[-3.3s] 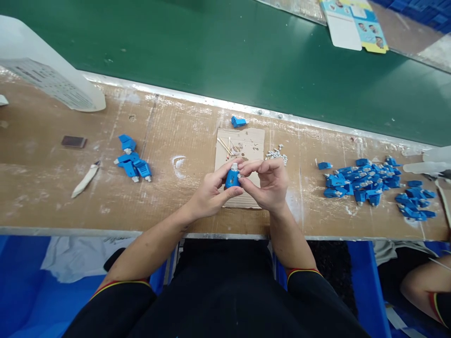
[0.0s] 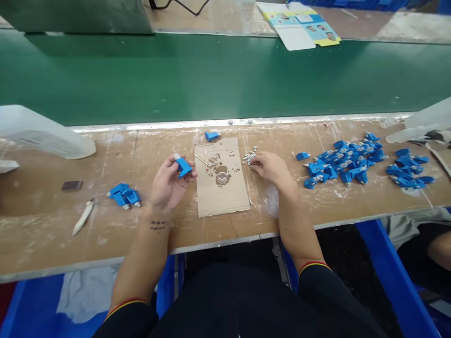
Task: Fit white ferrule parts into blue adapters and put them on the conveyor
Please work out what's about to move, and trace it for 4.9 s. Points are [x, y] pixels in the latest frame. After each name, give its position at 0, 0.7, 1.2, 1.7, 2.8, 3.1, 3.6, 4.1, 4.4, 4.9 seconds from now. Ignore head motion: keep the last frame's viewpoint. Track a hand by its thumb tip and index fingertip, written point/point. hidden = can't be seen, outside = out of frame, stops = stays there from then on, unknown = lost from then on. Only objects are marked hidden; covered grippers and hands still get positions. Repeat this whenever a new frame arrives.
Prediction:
blue adapter: [183, 166] [194, 184] [196, 187] [195, 189] [176, 176] [178, 175] [201, 184] [194, 178] [187, 173] [187, 174]
small white ferrule: hidden hidden [214, 186] [215, 187] [228, 173] [228, 171] [231, 172] [230, 171] [229, 174] [228, 174]
left hand: [179, 158]/[182, 159] [215, 182]/[204, 181] [221, 184]/[215, 187] [216, 185]/[217, 189] [180, 170]/[179, 168] [185, 169]/[183, 166] [209, 182]/[212, 173] [200, 175]/[199, 167] [191, 170]/[188, 163] [191, 170]/[191, 163]
right hand: [253, 166]/[250, 168] [218, 183]/[213, 181] [217, 188]/[211, 181] [218, 189]/[221, 176] [229, 172]/[228, 175] [229, 171]/[227, 174] [228, 172]/[228, 173] [230, 170]/[228, 172] [229, 172]/[227, 176] [229, 173]/[227, 176]

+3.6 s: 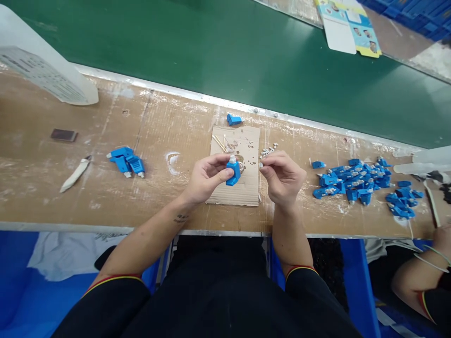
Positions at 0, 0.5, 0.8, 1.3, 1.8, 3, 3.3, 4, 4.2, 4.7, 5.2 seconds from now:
blue adapter: [233, 172] [223, 163] [214, 155] [215, 155] [216, 157] [235, 177] [234, 176] [231, 167] stops
small white ferrule: [261, 165] [251, 163] [243, 166] [243, 165] [242, 164] [243, 170] [246, 171] [240, 167] [240, 167] [238, 167] hidden
left hand: [235, 171]/[234, 161] [227, 160]/[222, 151] [215, 152]/[210, 144] [216, 153]/[213, 144] [218, 154]/[215, 145] [239, 182]/[238, 169] [239, 176]/[233, 167] [241, 177]/[230, 163] [240, 177]/[229, 163] [239, 176]/[231, 164] [237, 177]/[232, 166]
right hand: [260, 164]/[255, 165] [252, 162]/[249, 163] [244, 164]/[241, 166] [244, 164]/[241, 167] [243, 162]/[239, 165] [243, 171]/[240, 171] [245, 170]/[241, 170] [240, 168]/[236, 166] [240, 169]/[235, 167] [240, 167]/[234, 166] [238, 170]/[236, 171]

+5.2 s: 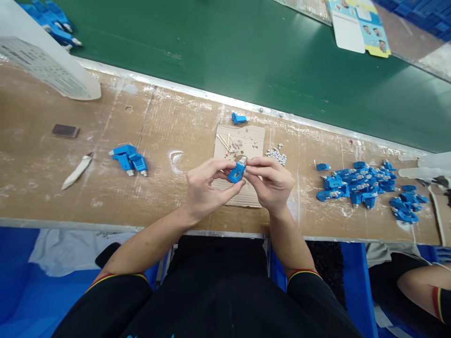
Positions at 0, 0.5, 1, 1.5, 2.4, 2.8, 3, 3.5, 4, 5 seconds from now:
blue adapter: [237, 172] [242, 183] [243, 180] hidden hidden hidden hidden hidden hidden hidden
bunch of blue adapters: [51, 23] [51, 23] [51, 23] [51, 23] [51, 23] [51, 10] [51, 8] [57, 17] [100, 35] [136, 134]
left hand: [242, 179]/[238, 168] [244, 186]/[245, 178] [249, 186]/[244, 176] [216, 158]/[212, 151] [151, 160]/[153, 153] [146, 162]/[148, 154] [149, 164]/[148, 151] [150, 161]/[139, 142] [149, 159]/[131, 136] [148, 159]/[130, 136]
right hand: [243, 172]/[241, 173] [247, 188]/[247, 172] [242, 183]/[241, 172] unknown

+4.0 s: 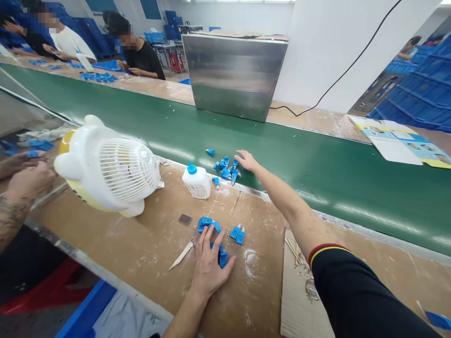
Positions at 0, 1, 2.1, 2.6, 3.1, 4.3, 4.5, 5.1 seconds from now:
bunch of blue adapters: [227, 171] [225, 228] [226, 222] [224, 221] [229, 230] [246, 248] stops
left hand: [228, 251]/[224, 232] [227, 251]/[224, 232] [226, 250]/[213, 230] [226, 249]/[214, 231] [218, 241]/[206, 227] [230, 225]/[228, 212] [230, 227]/[228, 215] [226, 229]/[227, 216]
right hand: [230, 156]/[229, 156] [225, 150]/[227, 150] [223, 193]/[223, 192] [218, 200]/[216, 199] [225, 208]/[222, 207] [328, 210]/[318, 201] [331, 211]/[321, 207] [248, 196]/[243, 194]

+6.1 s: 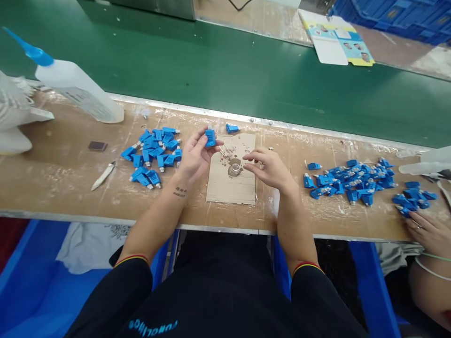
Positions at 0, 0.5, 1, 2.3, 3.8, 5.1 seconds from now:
blue adapter: [210, 138] [204, 148] [216, 164] [205, 154] [214, 152] [229, 162]
small white ferrule: hidden [258, 163] [254, 160] [241, 168] [240, 166] [263, 158]
left hand: [209, 134]/[211, 126] [202, 146]/[209, 140] [234, 165]/[225, 165] [204, 148]/[206, 147] [219, 149]/[212, 144] [234, 165]/[233, 156]
right hand: [244, 163]/[242, 162] [259, 163]/[257, 163] [253, 160]/[251, 159] [242, 167]/[239, 169] [242, 165]/[239, 164] [261, 160]/[260, 157]

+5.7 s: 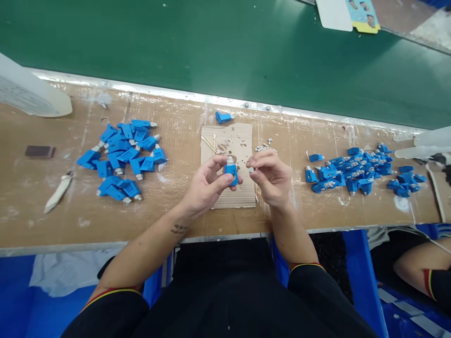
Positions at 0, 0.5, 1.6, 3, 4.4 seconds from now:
blue adapter: [231, 173] [235, 175] [236, 181] hidden hidden
blue adapter: hidden hidden hidden [162, 156] [216, 184]
small white ferrule: [252, 170] [242, 171] [242, 175] hidden hidden
left hand: [234, 175]/[230, 163] [234, 174]/[235, 164] [240, 187]/[235, 169] [167, 158]/[169, 157] [240, 185]/[232, 188]
right hand: [249, 173]/[247, 170] [241, 173]/[237, 172] [240, 182]/[238, 180] [275, 149]/[270, 149] [238, 180]/[230, 180]

